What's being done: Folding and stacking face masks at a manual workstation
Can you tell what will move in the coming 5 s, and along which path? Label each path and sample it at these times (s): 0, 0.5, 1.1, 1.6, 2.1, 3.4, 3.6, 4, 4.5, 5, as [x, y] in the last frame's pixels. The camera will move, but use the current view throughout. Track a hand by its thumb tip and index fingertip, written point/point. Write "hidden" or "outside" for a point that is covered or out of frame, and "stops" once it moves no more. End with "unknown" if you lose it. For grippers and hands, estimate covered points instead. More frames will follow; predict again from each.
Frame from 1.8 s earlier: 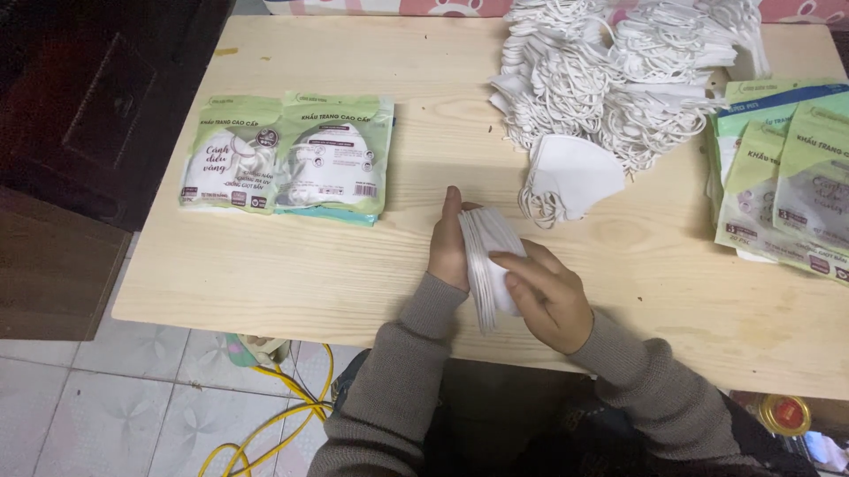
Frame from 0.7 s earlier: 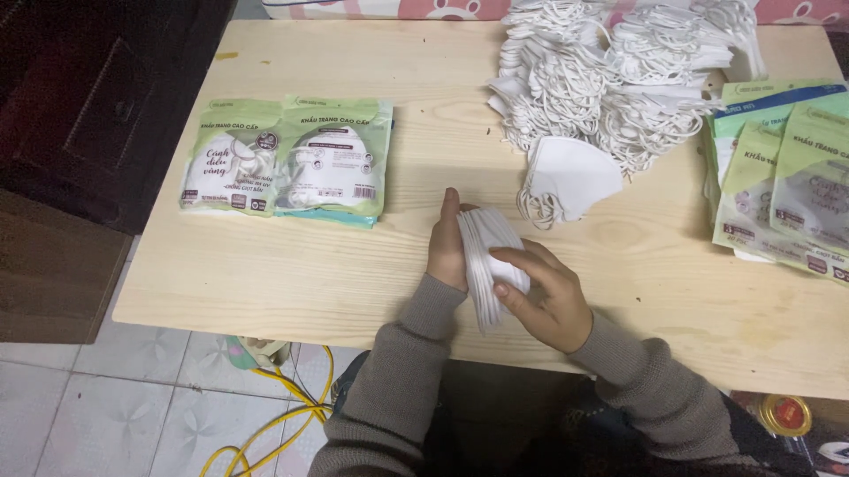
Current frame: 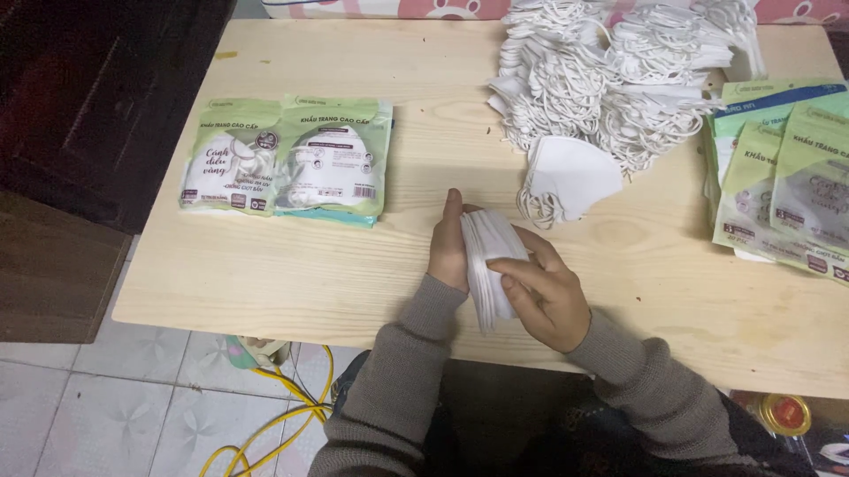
stack of white folded face masks: [492, 262] [494, 264] [496, 264] [498, 265] [497, 264] [523, 223] [519, 236] [483, 206] [390, 171] [380, 171]
light green mask pouch: [819, 179] [819, 179] [819, 179] [819, 179] [819, 179] [819, 179] [819, 179] [819, 179] outside [830, 192]
left hand: [453, 189]/[481, 212] [453, 191]/[484, 212] [456, 188]/[487, 211] [457, 189]/[486, 212] [459, 189]/[487, 211] [511, 247]/[501, 229] [501, 253]/[505, 230] [483, 234]/[468, 206] [416, 200]/[403, 180] [407, 199]/[397, 182]
right hand: [512, 275]/[493, 261] [509, 275]/[501, 249] [503, 280]/[496, 254] [496, 288]/[495, 255] [496, 286]/[496, 250] [535, 242]/[550, 205] [533, 257]/[547, 220] [651, 220]/[648, 193] [771, 250]/[782, 221] [818, 215]/[823, 206]

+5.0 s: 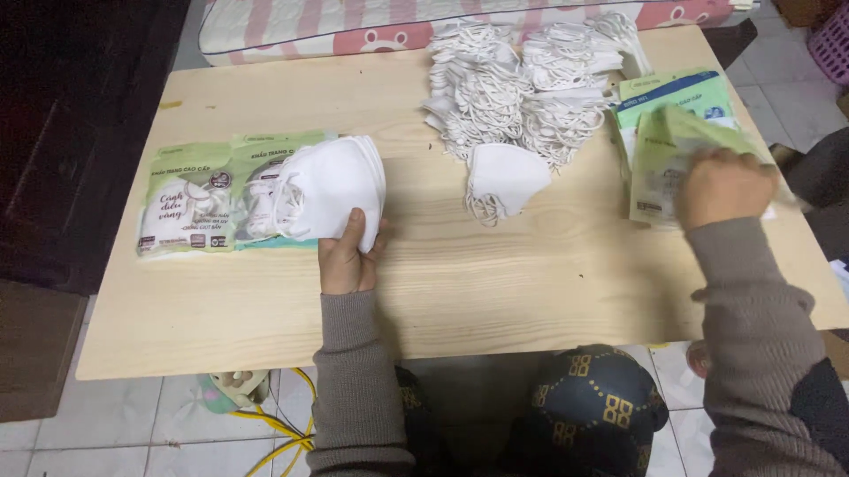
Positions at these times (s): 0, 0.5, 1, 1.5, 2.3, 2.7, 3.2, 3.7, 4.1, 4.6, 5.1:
stack of white folded face masks: [332, 189] [321, 190] [495, 250] [551, 216] [530, 245] [520, 254] [511, 258] [501, 263] [534, 240] [506, 261] [498, 266]
light green mask pouch: [710, 156] [460, 280] [459, 278] [463, 275] [444, 269] [437, 272] [420, 264] [429, 275] [433, 274] [438, 277] [427, 268]
left hand: [360, 211]/[349, 198] [351, 210]/[344, 205] [483, 272]/[480, 250] [561, 304]/[518, 239] [500, 274]/[490, 263] [477, 266]/[472, 257] [469, 265]/[462, 256] [470, 257]/[466, 238] [469, 258]/[468, 239] [479, 256]/[471, 239] [463, 254]/[463, 237]
right hand: [706, 177]/[708, 169] [417, 232]/[412, 199] [503, 256]/[488, 231] [557, 221]/[568, 204] [531, 253]/[534, 230] [531, 265]/[536, 238] [518, 271]/[522, 240] [503, 272]/[504, 250] [539, 248]/[543, 229] [507, 264]/[507, 250] [500, 275]/[503, 246]

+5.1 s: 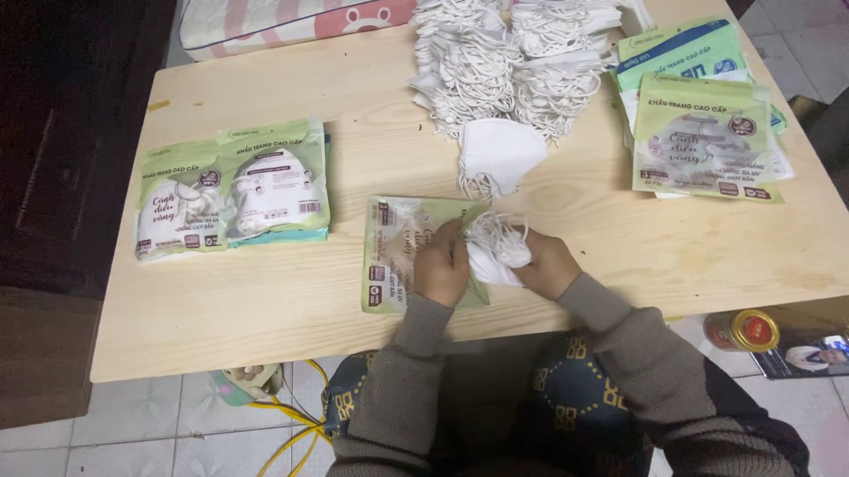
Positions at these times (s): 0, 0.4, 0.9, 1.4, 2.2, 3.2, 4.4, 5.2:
stack of white folded face masks: [496, 248] [493, 250] [494, 253] [499, 265] [446, 267] [420, 276] [412, 273] [412, 282]
light green mask pouch: [423, 254] [421, 255] [417, 270] [419, 277] [448, 267] [439, 266] [437, 260] [438, 270]
left hand: [459, 238]/[459, 220] [462, 240]/[458, 217] [475, 244]/[460, 205] [480, 249]/[479, 209] [508, 266]/[512, 227] [488, 243]/[490, 225] [480, 304]/[470, 250] [494, 336]/[478, 255]
right hand: [499, 257]/[501, 227] [498, 255]/[500, 227] [489, 252]/[492, 242] [486, 267]/[482, 255] [489, 277]/[486, 270] [510, 236]/[511, 219] [481, 310]/[471, 305] [490, 270]/[502, 234]

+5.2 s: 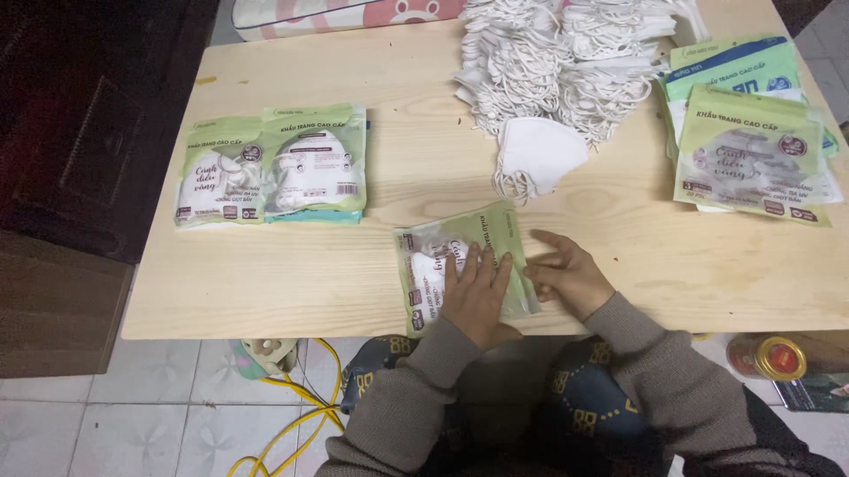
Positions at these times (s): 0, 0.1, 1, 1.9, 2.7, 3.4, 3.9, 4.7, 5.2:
stack of white folded face masks: [440, 276] [440, 276] [499, 293] [283, 231] [213, 181] stops
light green mask pouch: [466, 266] [468, 266] [491, 273] [274, 207] [216, 169] [221, 174] stops
bunch of white face masks: [541, 154] [541, 154] [541, 154] [541, 154] [541, 154] [541, 154] [536, 156] [495, 202] [486, 211]
left hand: [519, 337]/[510, 255] [516, 329]/[509, 253] [435, 243]/[462, 251] [255, 251]/[227, 250] [184, 183]/[181, 173] [379, 181]/[371, 159] [441, 190]/[448, 186] [455, 188]/[462, 182] [456, 197]/[467, 192]
right hand: [520, 271]/[534, 236] [524, 268]/[538, 235] [538, 256]/[528, 244] [422, 238]/[412, 213] [508, 269]/[495, 253] [549, 175]/[546, 168] [550, 179]/[577, 137] [510, 198]/[512, 191] [549, 167]/[570, 128]

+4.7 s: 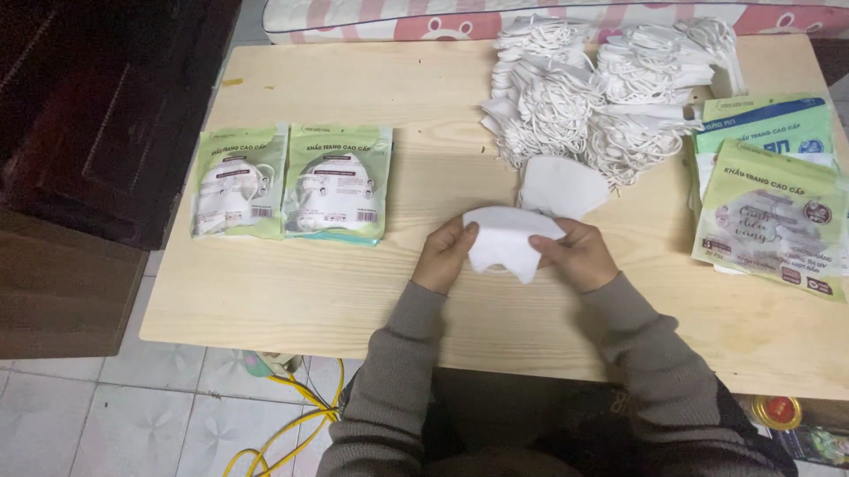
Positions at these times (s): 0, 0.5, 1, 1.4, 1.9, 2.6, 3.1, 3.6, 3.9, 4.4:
bunch of white face masks: [511, 240] [500, 244] [481, 235] [506, 243] [503, 249] [490, 239] [484, 237] [482, 237] stops
left hand: [472, 222]/[479, 215] [471, 228]/[483, 223] [455, 219]/[467, 214] [463, 221]/[478, 217] [465, 224]/[481, 220] [456, 219]/[468, 214] [448, 217]/[461, 214] stops
right hand: [527, 239]/[529, 231] [568, 205]/[593, 168] [600, 187]/[607, 182] [546, 227]/[548, 223] [533, 232]/[536, 229] [568, 204]/[598, 167] [590, 192]/[591, 189] [568, 203]/[574, 197] [563, 208]/[582, 180] [595, 187]/[593, 178]

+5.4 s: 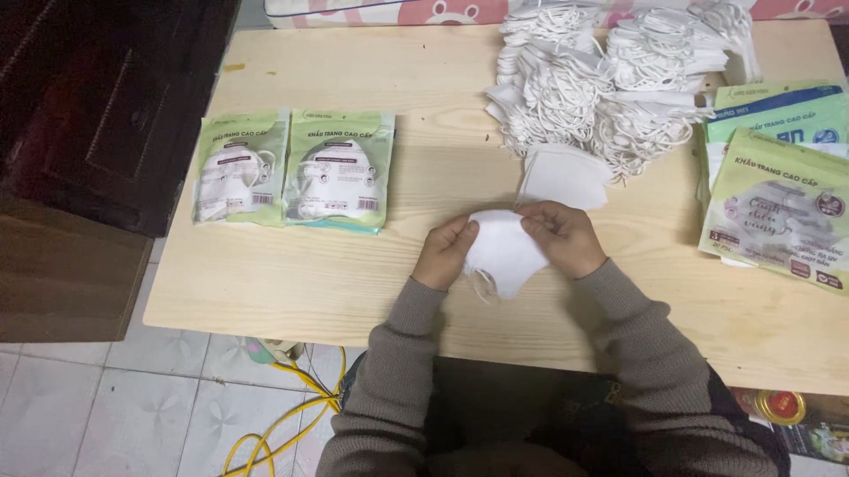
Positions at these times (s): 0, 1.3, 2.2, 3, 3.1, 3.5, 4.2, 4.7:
small pile of white face masks: [565, 178] [565, 178] [552, 188] [566, 171] [566, 171] [566, 171] [555, 194] [559, 194]
right hand: [525, 222]/[519, 212] [533, 220]/[533, 215] [582, 182]/[585, 173] [531, 215]/[531, 209] [525, 217]/[526, 212] [547, 196]/[553, 186] [570, 206]/[586, 181] [587, 185]/[594, 175]

